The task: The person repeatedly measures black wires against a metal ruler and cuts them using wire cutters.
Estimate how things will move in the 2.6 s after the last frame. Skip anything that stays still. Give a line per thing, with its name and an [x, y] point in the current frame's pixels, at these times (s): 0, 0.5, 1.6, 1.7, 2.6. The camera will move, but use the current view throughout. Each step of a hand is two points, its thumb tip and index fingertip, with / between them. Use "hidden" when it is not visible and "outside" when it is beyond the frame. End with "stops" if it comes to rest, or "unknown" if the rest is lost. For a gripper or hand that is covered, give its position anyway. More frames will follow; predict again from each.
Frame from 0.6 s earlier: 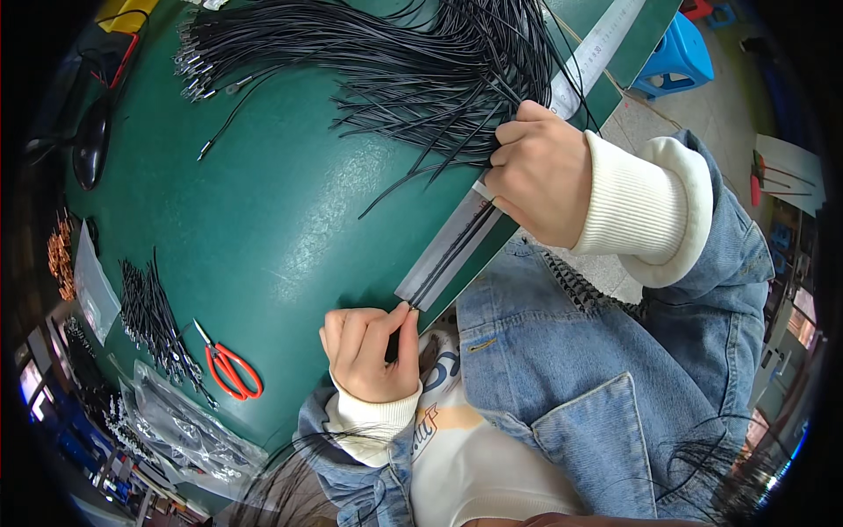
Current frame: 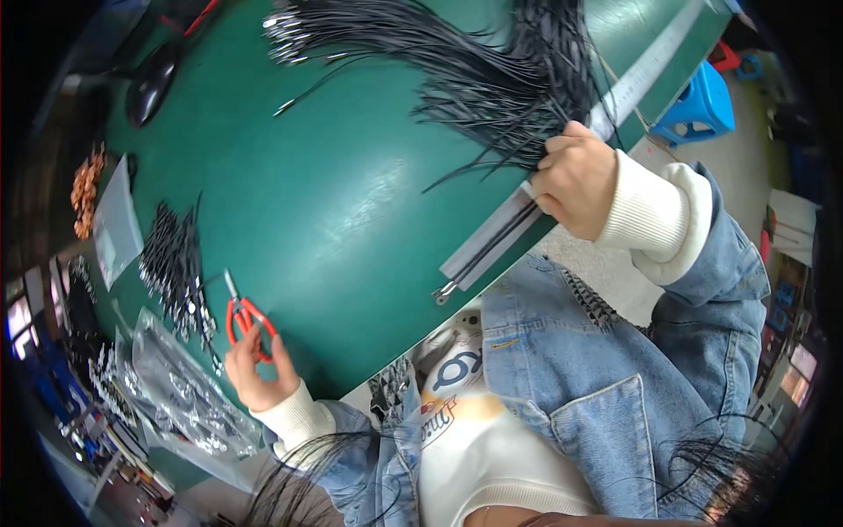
red-handled wire cutters: [245, 319] [248, 325] [492, 285] [493, 283] [485, 275]
pair of black wires with metal terminals: [491, 245] [481, 225] [408, 225] [410, 225] [402, 220]
left hand: [279, 335]/[261, 325] [260, 339]/[237, 329] [486, 304]/[477, 262] [487, 301]/[478, 260] [483, 283]/[477, 257]
right hand: [553, 200]/[565, 199] [552, 202]/[565, 210] [506, 219]/[510, 234] [508, 219]/[512, 233] [503, 219]/[506, 225]

